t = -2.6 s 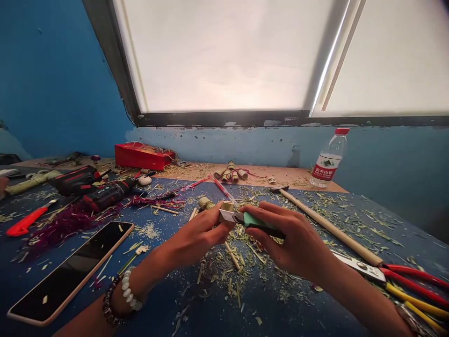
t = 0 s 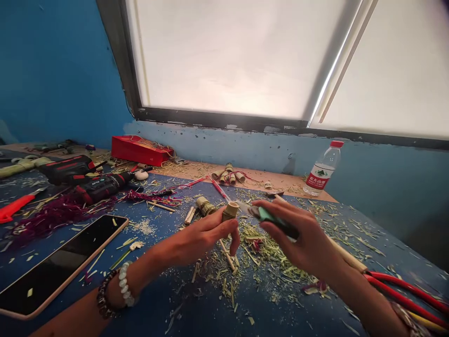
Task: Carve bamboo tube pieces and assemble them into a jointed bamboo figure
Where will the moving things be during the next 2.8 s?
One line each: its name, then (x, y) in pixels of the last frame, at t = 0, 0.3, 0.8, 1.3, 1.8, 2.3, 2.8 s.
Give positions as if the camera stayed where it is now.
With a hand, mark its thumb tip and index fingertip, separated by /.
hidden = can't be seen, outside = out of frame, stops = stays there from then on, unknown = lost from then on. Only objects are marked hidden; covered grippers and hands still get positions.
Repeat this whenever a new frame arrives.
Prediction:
short bamboo tube piece: hidden (232, 211) (223, 202) (224, 202) (213, 192) (172, 148) hidden
green and black utility knife: (271, 218) (259, 224) (262, 220) (308, 188) (278, 206) (258, 286) outside
right hand: (263, 221)/(254, 204) (254, 230)/(245, 212) (258, 220)/(249, 204) (287, 190)/(287, 180) (268, 205)/(268, 199) (257, 283)/(246, 266) unknown

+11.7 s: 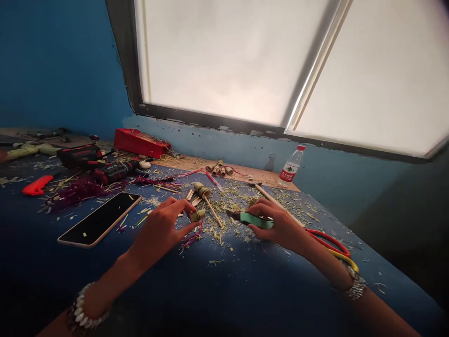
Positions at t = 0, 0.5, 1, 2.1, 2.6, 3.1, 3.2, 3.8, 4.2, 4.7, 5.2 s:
short bamboo tube piece: (198, 215) (185, 232) (188, 230) (189, 230) (187, 229) (188, 231) (188, 231) (188, 230) (189, 229) (207, 193) (256, 175)
green and black utility knife: (253, 219) (235, 225) (226, 235) (231, 243) (225, 237) (224, 238) (226, 238) (222, 231) (250, 242) (253, 195) (260, 193)
left hand: (198, 219)/(194, 212) (182, 236)/(179, 228) (191, 233)/(186, 231) (188, 232)/(188, 233) (188, 232)/(189, 233) (188, 233)/(187, 232) (188, 233)/(188, 233) (187, 233)/(187, 234) (187, 233)/(185, 232) (205, 200)/(209, 190) (254, 172)/(253, 174)
right hand: (250, 224)/(246, 216) (226, 221)/(224, 226) (211, 233)/(208, 230) (228, 254)/(205, 229) (222, 251)/(204, 230) (222, 250)/(202, 231) (224, 252)/(204, 235) (218, 246)/(200, 226) (235, 245)/(227, 232) (247, 194)/(244, 191) (261, 185)/(262, 179)

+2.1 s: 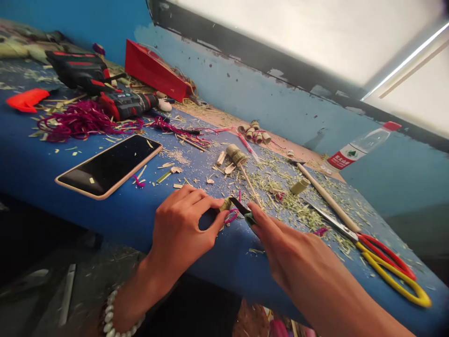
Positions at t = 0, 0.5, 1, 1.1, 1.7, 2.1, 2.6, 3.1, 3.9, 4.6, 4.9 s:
short bamboo tube piece: (226, 205) (225, 204) (225, 206) (226, 206) (225, 205) (227, 204) (266, 162) (365, 151) (341, 169) (337, 174) (335, 173)
green and black utility knife: (248, 216) (242, 209) (242, 209) (244, 210) (240, 202) (270, 221) (289, 173) (298, 173) (311, 189) (316, 200) (321, 198)
left hand: (225, 208)/(224, 208) (225, 208)/(226, 209) (225, 209)/(223, 208) (225, 209)/(224, 209) (224, 208)/(223, 210) (223, 209)/(221, 207) (259, 171)/(270, 158) (375, 145)/(353, 148) (344, 178)/(341, 163) (349, 168)/(337, 174) (343, 161)/(337, 171)
right hand: (276, 247)/(245, 207) (266, 240)/(240, 207) (273, 244)/(243, 210) (275, 247)/(245, 216) (263, 234)/(237, 202) (295, 243)/(276, 219) (334, 178)/(322, 172) (353, 168)/(359, 159) (351, 177)/(348, 180) (340, 181)/(341, 185) (339, 180)/(337, 182)

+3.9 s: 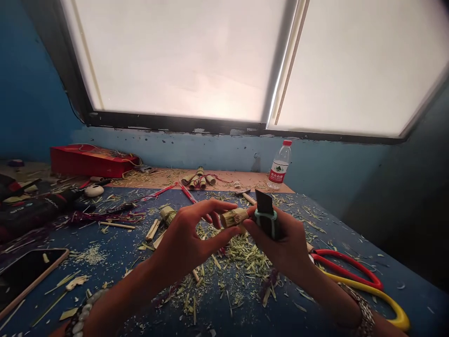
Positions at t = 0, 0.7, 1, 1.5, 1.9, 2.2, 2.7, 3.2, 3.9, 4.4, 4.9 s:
short bamboo tube piece: (235, 217) (234, 225) (233, 224) (229, 217) (237, 210) (234, 211) (228, 216) (228, 216) (214, 202) (210, 205) (209, 206)
green and black utility knife: (267, 217) (264, 226) (264, 224) (261, 220) (268, 218) (265, 220) (257, 224) (250, 222) (262, 232) (243, 228) (248, 228)
left hand: (237, 229)/(235, 211) (233, 219)/(236, 223) (226, 214)/(235, 220) (221, 203)/(232, 217) (222, 202)/(218, 206) (210, 204)/(211, 188) (228, 233)/(229, 211) (231, 230)/(227, 216) (214, 203)/(228, 214) (204, 200)/(220, 232) (205, 202)/(218, 234)
right hand: (244, 223)/(247, 226) (239, 230)/(243, 233) (239, 229)/(242, 230) (239, 225)/(241, 225) (244, 218)/(247, 217) (243, 221)/(245, 218) (236, 225)/(236, 223) (233, 225)/(237, 225) (244, 217)/(235, 213) (241, 226)/(233, 232) (234, 230)/(234, 229)

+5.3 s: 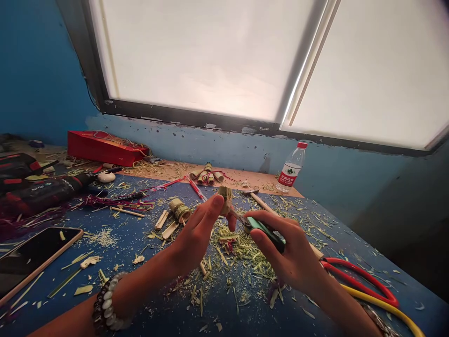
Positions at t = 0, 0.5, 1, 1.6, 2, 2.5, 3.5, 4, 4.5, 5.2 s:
short bamboo tube piece: (224, 200) (226, 203) (224, 204) (225, 201) (227, 207) (227, 202) (223, 198) (225, 205) (224, 200) (231, 214)
green and black utility knife: (262, 231) (269, 221) (263, 222) (280, 206) (267, 222) (265, 214) (278, 206) (268, 220) (277, 209) (276, 203)
left hand: (220, 196)/(230, 228) (222, 197)/(233, 231) (236, 207)/(232, 236) (235, 206)/(234, 238) (238, 213)/(234, 249) (235, 205)/(234, 249) (232, 205)/(229, 241) (236, 211)/(226, 249) (235, 208)/(230, 246) (240, 218)/(231, 257)
right hand: (248, 230)/(243, 228) (255, 221)/(251, 215) (250, 226)/(247, 216) (266, 209)/(260, 198) (254, 227)/(245, 210) (257, 218)/(252, 199) (267, 206)/(259, 193) (254, 228)/(244, 211) (268, 210)/(259, 196) (266, 208)/(262, 194)

